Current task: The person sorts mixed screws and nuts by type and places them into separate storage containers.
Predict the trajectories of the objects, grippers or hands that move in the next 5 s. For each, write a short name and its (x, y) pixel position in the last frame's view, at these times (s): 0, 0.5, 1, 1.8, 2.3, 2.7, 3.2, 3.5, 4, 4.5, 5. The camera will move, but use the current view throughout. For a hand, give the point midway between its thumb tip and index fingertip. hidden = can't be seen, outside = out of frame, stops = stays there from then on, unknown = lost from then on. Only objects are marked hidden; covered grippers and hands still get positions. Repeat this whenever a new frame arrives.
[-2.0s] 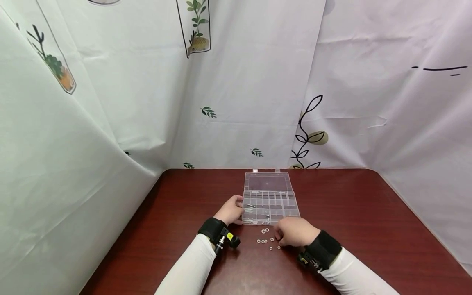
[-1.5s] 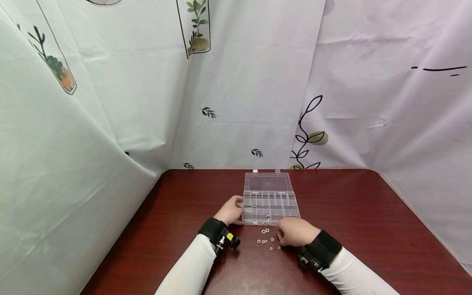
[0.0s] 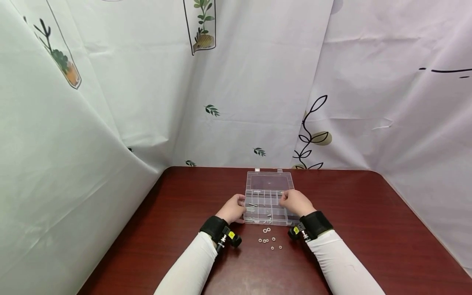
small silver nut: (280, 247) (280, 247) (280, 247) (279, 248) (280, 248) (280, 248) (280, 244) (280, 235) (281, 218) (279, 208) (282, 211)
right hand: (288, 205) (287, 207) (284, 213) (286, 249) (286, 250) (286, 250) (287, 245) (287, 235) (287, 219) (286, 210) (291, 213)

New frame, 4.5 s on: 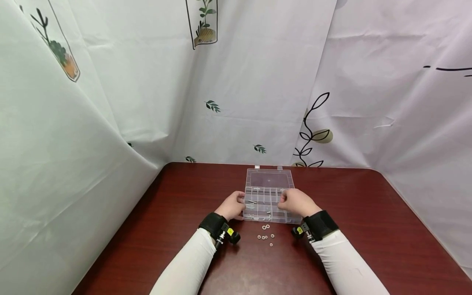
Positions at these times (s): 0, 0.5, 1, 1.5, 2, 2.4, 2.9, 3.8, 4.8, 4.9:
small silver nut: (279, 206) (282, 208) (285, 209) (283, 197) hidden hidden hidden hidden hidden hidden
small silver nut: (271, 244) (271, 244) (271, 244) (271, 244) (271, 244) (271, 244) (271, 244) (270, 245) (274, 230) (274, 227)
right hand: (286, 207) (290, 211) (293, 210) (287, 201) (285, 201) (287, 198) (277, 222) (276, 249) (281, 232) (282, 228)

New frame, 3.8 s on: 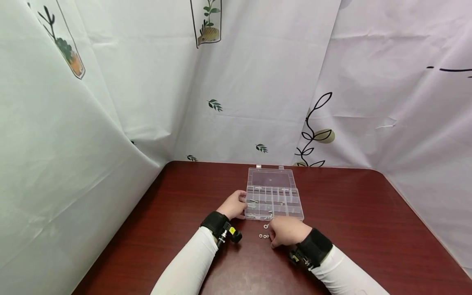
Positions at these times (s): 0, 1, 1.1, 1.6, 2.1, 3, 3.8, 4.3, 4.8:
small silver nut: (272, 244) (276, 230) (276, 226) (278, 207) (279, 200) (280, 200) hidden hidden hidden
right hand: (278, 249) (283, 231) (284, 228) (283, 209) (287, 202) (285, 203) (275, 235) (270, 240) (272, 240)

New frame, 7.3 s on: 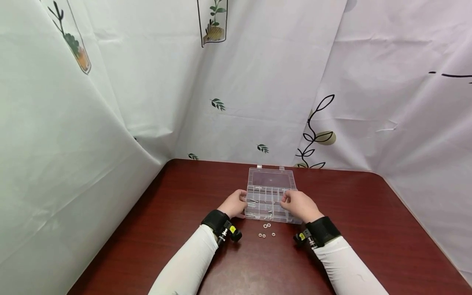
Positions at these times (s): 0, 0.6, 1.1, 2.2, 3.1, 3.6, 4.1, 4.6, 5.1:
silver hex nut: (274, 234) (274, 234) (273, 235) (272, 233) (281, 212) (281, 212) hidden hidden hidden
right hand: (285, 207) (278, 227) (278, 238) (278, 234) (286, 214) (286, 215) (277, 215) (268, 240) (266, 240)

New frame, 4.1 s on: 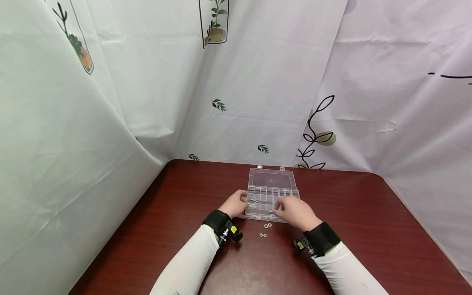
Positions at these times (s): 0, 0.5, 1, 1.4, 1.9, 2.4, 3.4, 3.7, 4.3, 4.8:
silver hex nut: (265, 236) (264, 236) (264, 236) (264, 237) (268, 228) (277, 212) (278, 211) hidden hidden hidden
right hand: (277, 215) (269, 239) (267, 240) (268, 240) (271, 229) (281, 214) (280, 214) (270, 225) (265, 238) (264, 239)

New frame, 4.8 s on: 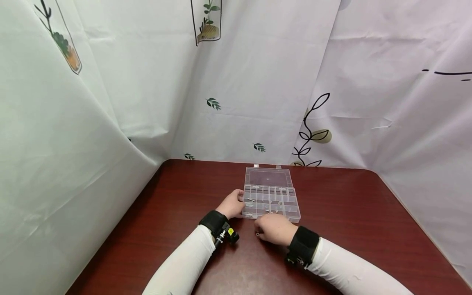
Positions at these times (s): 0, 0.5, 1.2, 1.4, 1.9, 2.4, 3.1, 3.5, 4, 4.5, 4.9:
silver hex nut: (257, 234) (257, 235) (262, 232) (267, 222) (278, 213) (279, 211) hidden hidden hidden hidden hidden
right hand: (261, 238) (260, 239) (266, 229) (272, 222) (283, 214) (283, 213) (277, 215) (270, 226) (271, 229) (275, 230) (278, 234)

